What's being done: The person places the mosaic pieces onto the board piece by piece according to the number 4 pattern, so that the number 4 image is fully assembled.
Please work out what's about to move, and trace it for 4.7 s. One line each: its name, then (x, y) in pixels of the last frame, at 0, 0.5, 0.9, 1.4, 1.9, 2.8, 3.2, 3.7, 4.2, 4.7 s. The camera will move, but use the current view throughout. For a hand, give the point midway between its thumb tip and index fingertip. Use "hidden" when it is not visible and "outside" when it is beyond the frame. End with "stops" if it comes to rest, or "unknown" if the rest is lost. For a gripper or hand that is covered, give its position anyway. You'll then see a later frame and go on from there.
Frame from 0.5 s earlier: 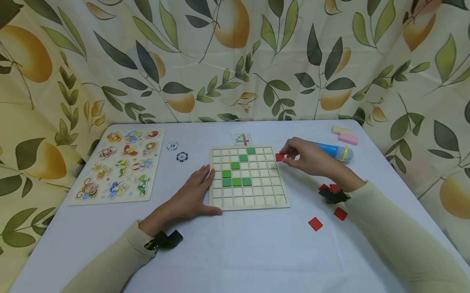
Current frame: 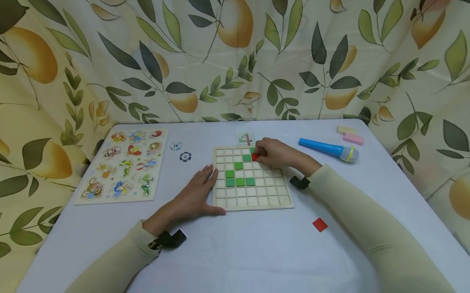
red square mosaic tile: (346, 215) (346, 215) (346, 215) (346, 215) (344, 215) (308, 185) (273, 171) (257, 163) stops
right hand: (266, 158) (264, 156) (288, 155) (358, 197) (352, 214) (319, 188) (282, 173) (265, 166) (265, 166) (306, 189)

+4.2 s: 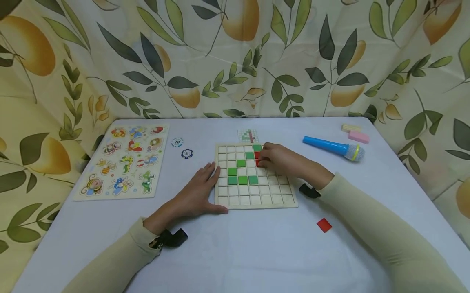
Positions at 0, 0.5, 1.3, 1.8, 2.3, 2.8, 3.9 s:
red square mosaic tile: (325, 225) (325, 225) (325, 225) (316, 202) (278, 174) (264, 170) (262, 171)
right hand: (268, 165) (311, 189) (335, 225) (327, 205) (289, 178) (275, 172) (357, 166)

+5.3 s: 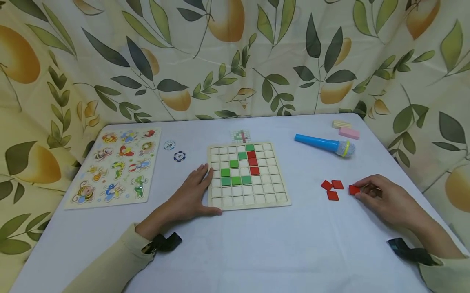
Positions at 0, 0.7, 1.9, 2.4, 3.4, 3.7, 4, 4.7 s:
red square mosaic tile: (354, 190) (301, 177) (254, 178) stops
red square mosaic tile: (337, 185) (337, 185) (337, 185) (337, 185) (339, 178) (325, 174) (281, 182) (257, 188)
right hand: (361, 192) (310, 180) (265, 185) (321, 173) (348, 180) (333, 178) (292, 185) (267, 190)

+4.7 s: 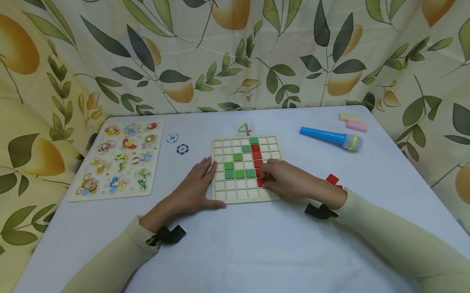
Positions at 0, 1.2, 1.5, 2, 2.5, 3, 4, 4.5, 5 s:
red square mosaic tile: (332, 179) (332, 179) (333, 179) (332, 173) (285, 183) (266, 192) stops
right hand: (272, 185) (342, 174) (342, 178) (341, 176) (296, 188) (278, 199) (334, 176) (351, 183) (348, 191)

